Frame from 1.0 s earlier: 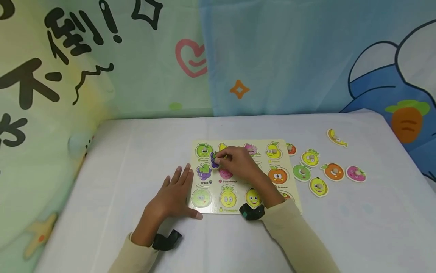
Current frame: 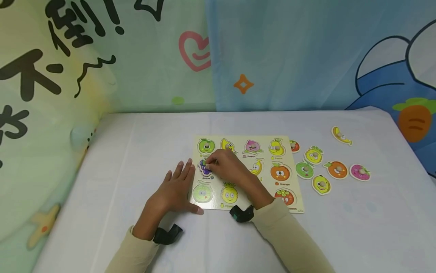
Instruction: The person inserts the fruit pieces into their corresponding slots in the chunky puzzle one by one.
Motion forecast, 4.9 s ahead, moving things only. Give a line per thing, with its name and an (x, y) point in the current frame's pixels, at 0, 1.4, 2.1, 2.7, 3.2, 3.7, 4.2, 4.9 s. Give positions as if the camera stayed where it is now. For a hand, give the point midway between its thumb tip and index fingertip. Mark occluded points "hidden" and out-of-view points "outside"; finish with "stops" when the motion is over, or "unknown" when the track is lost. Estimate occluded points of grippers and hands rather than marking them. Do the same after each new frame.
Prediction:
right hand: (216, 163) (216, 158) (242, 152) (276, 150) (321, 148) (357, 162) (366, 167) (365, 169)

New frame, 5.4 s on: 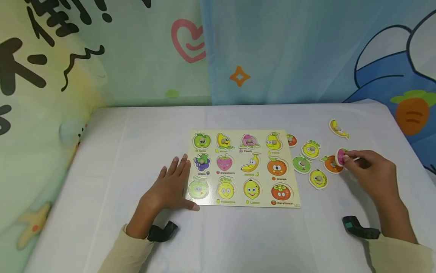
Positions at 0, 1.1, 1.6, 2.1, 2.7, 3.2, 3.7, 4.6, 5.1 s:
pink strawberry puzzle piece: (342, 158) (286, 146) (253, 149) (230, 161) (225, 163) stops
right hand: (349, 155) (294, 143) (262, 148) (240, 158) (234, 159) (232, 160) (233, 160) (274, 131) (318, 118)

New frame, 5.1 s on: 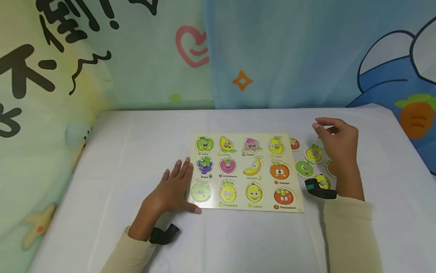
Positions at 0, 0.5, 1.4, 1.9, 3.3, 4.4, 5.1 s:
yellow banana puzzle piece: (341, 134) (341, 134) (339, 133) (325, 126) (258, 158) (253, 171) (253, 170)
right hand: (321, 122) (357, 127) (343, 132) (332, 123) (268, 156) (262, 168) (263, 168)

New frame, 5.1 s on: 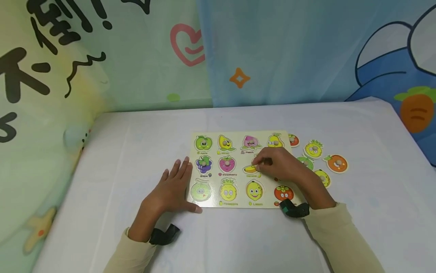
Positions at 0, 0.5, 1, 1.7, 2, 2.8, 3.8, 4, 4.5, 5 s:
orange fruit puzzle piece: (337, 163) (337, 163) (337, 163) (337, 163) (337, 163) (337, 164) (309, 156) (303, 156) (292, 157) (279, 165)
right hand: (263, 165) (270, 161) (293, 145) (322, 139) (333, 145) (339, 162) (315, 154) (308, 153) (296, 156) (286, 165)

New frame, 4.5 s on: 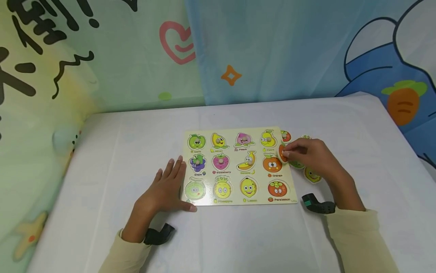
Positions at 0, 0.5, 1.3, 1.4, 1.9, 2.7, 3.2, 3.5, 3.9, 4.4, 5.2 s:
orange fruit puzzle piece: (285, 153) (272, 161) stops
green melon puzzle piece: (296, 162) (296, 162) (296, 162) (296, 162) (296, 162) (296, 162) (296, 162) (296, 162) (296, 160) (293, 154) (250, 161)
right hand: (289, 152) (280, 161) (276, 163) (276, 163) (279, 159) (310, 139) (309, 144) (303, 157) (301, 159) (300, 152) (259, 159)

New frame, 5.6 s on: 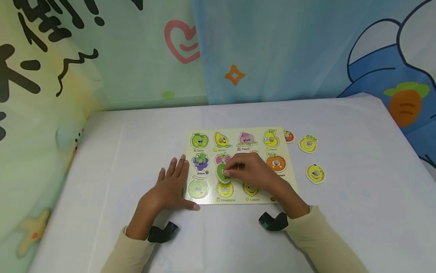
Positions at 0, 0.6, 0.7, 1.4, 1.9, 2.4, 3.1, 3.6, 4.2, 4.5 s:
green melon puzzle piece: (223, 173) (203, 184) (201, 186) (196, 190) stops
right hand: (233, 172) (214, 183) (211, 184) (205, 188) (205, 186) (207, 185) (233, 163) (278, 143) (317, 137) (315, 140)

